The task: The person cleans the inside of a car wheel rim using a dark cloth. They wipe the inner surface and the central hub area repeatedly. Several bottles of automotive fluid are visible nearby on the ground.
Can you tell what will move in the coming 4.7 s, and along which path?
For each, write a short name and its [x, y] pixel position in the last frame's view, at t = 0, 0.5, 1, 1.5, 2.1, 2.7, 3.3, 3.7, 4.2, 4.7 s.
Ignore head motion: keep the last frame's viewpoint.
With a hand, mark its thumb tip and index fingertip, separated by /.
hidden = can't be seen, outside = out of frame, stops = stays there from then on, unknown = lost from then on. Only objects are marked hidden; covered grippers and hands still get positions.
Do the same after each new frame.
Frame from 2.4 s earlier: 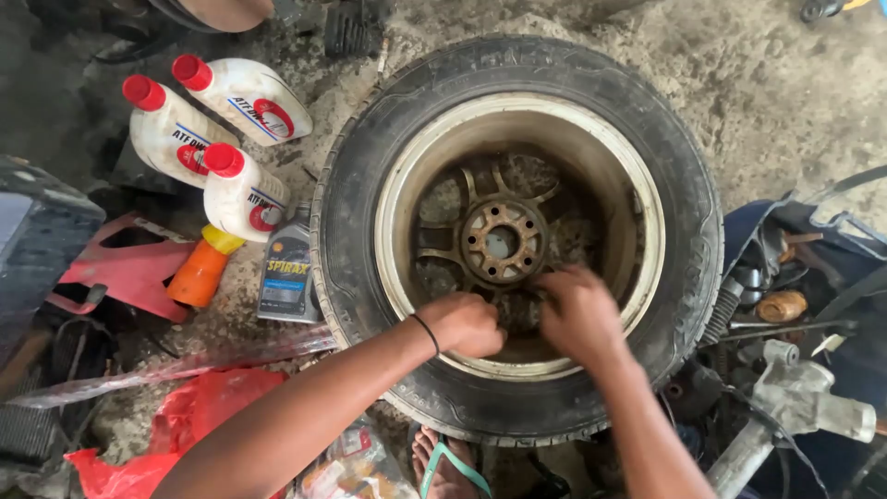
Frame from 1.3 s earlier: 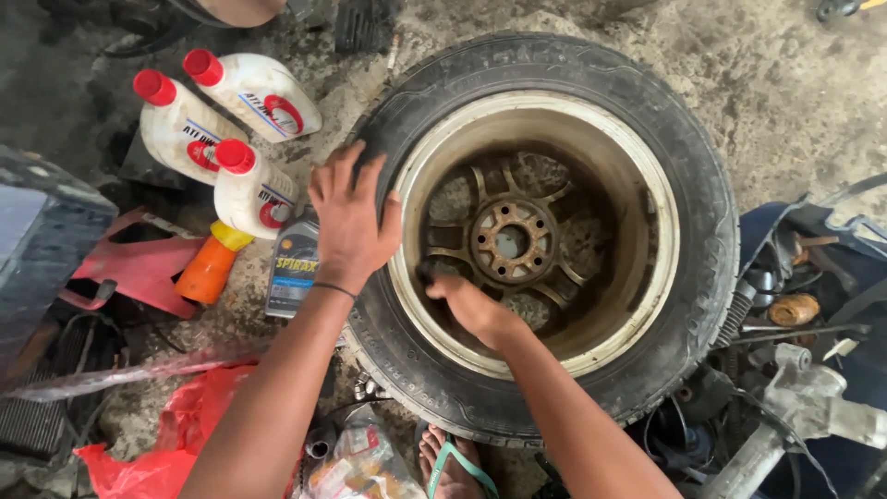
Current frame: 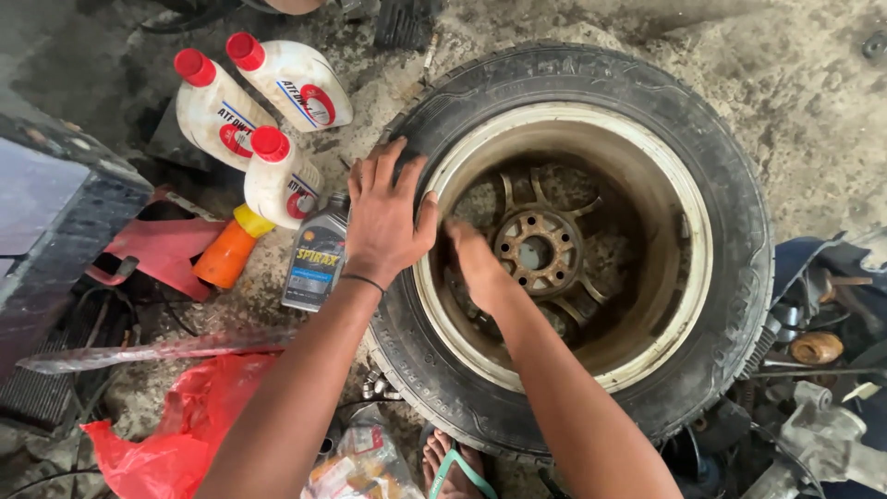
dark cloth: [452, 238] [448, 245] [448, 214] [527, 160] [536, 150] [546, 147] [477, 242] [458, 242] [468, 235] [462, 228]
right hand: [456, 223]/[453, 230] [444, 213]/[456, 235] [455, 181]/[457, 200] [591, 140]/[541, 165] [594, 132]/[541, 159] [611, 129]/[553, 156] [483, 234]/[484, 233] [458, 259]/[453, 241] [461, 271]/[457, 236] [449, 261]/[456, 233]

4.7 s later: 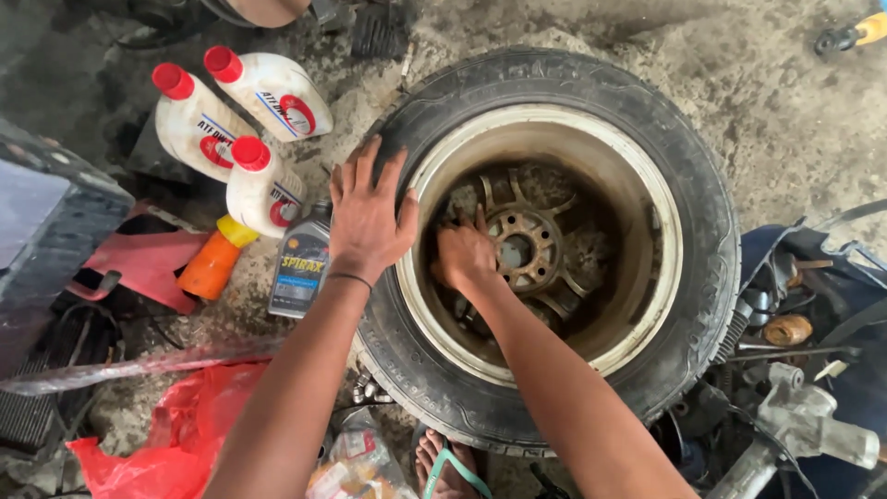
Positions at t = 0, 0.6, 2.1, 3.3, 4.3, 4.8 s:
right hand: [435, 262]/[441, 235] [444, 267]/[436, 234] [443, 250]/[439, 242] [450, 256]/[451, 260] [443, 260]/[446, 267] [455, 266]/[454, 274]

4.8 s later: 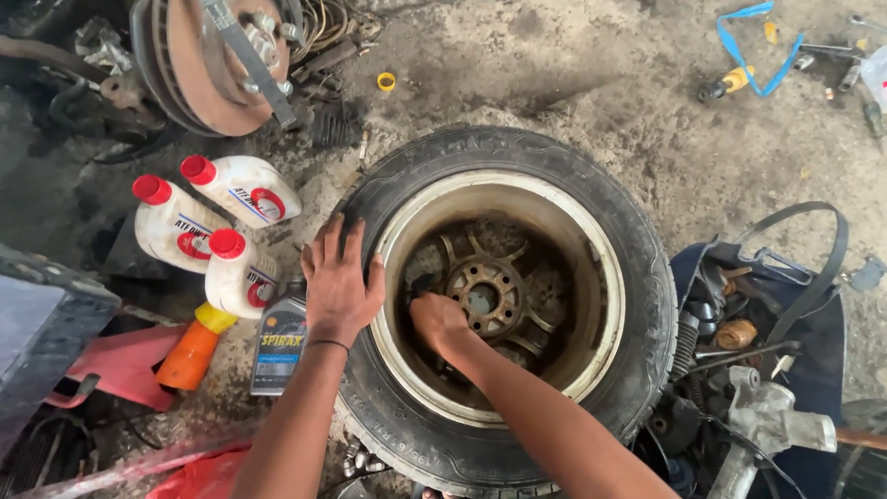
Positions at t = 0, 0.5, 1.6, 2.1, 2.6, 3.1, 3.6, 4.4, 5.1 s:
right hand: [425, 322]/[426, 330] [434, 297]/[437, 299] [422, 312]/[423, 317] [416, 308]/[416, 312] [425, 295]/[427, 292] [434, 302]/[443, 291] [432, 292]/[439, 286] stops

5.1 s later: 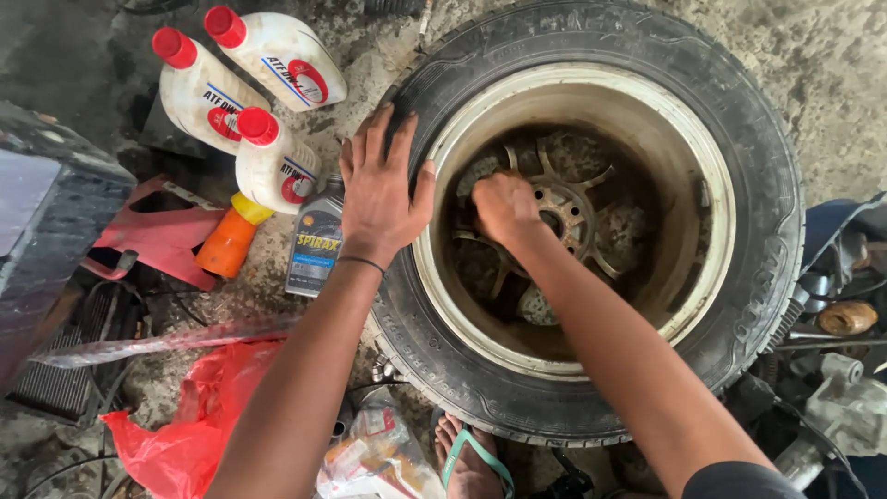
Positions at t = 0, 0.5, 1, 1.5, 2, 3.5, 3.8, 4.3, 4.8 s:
dark cloth: [471, 208] [486, 212] [492, 203] [489, 213] [458, 205] [476, 271] [465, 244] [507, 268] [495, 294]
right hand: [484, 213]/[490, 211] [496, 219]/[500, 217] [495, 210]/[503, 208] [497, 224]/[503, 223] [452, 216]/[452, 212] [495, 289]/[498, 296] [466, 259]/[461, 271] [515, 270]/[528, 273] [506, 285]/[518, 299]

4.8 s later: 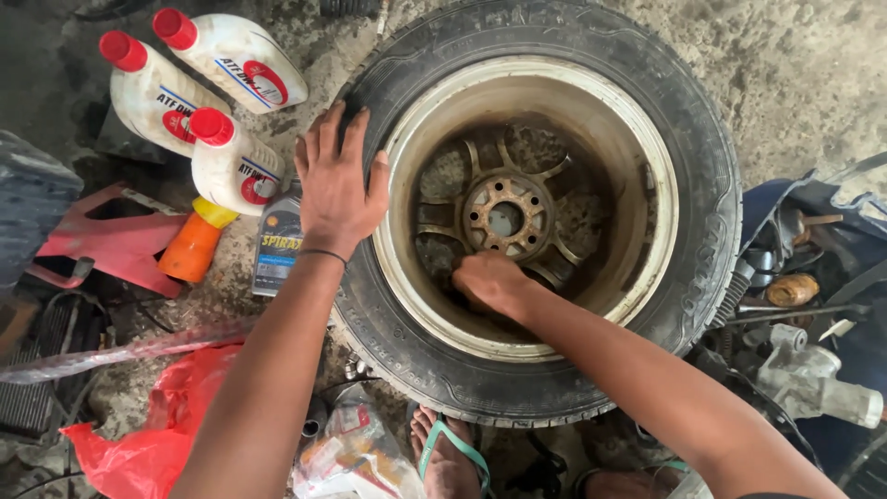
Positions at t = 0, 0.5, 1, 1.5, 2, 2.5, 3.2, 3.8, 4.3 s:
dark cloth: [464, 287] [466, 285] [464, 285] [465, 286] [477, 229] [488, 269] [486, 264] [482, 286] [482, 282]
right hand: [475, 277]/[487, 291] [479, 283]/[485, 290] [481, 283]/[485, 289] [490, 277]/[498, 291] [485, 234]/[474, 235] [505, 268]/[519, 283] [506, 264]/[514, 273] [513, 270]/[511, 290] [502, 271]/[515, 289]

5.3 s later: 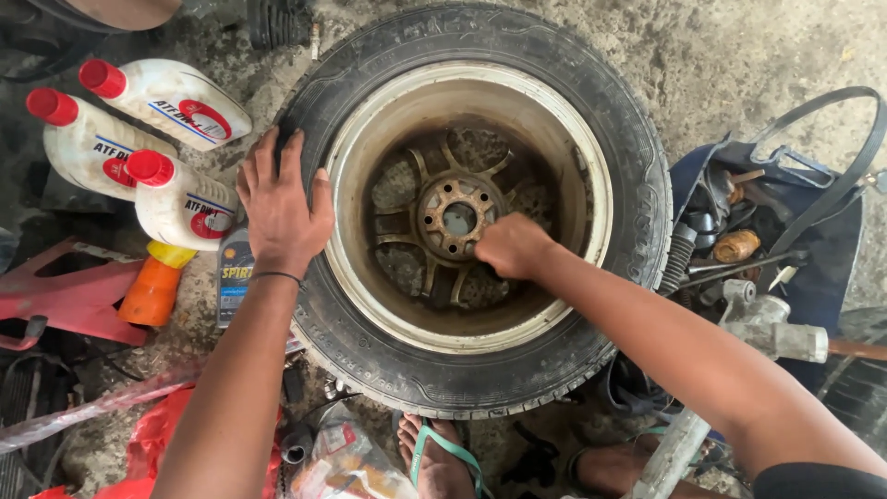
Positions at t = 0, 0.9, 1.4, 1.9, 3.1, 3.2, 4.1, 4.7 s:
right hand: [492, 257]/[500, 257] [516, 272]/[517, 268] [515, 266]/[515, 260] [517, 261]/[519, 262] [511, 233]/[510, 234] [507, 239]/[505, 239] [517, 224]/[511, 232] [511, 235]/[519, 237]

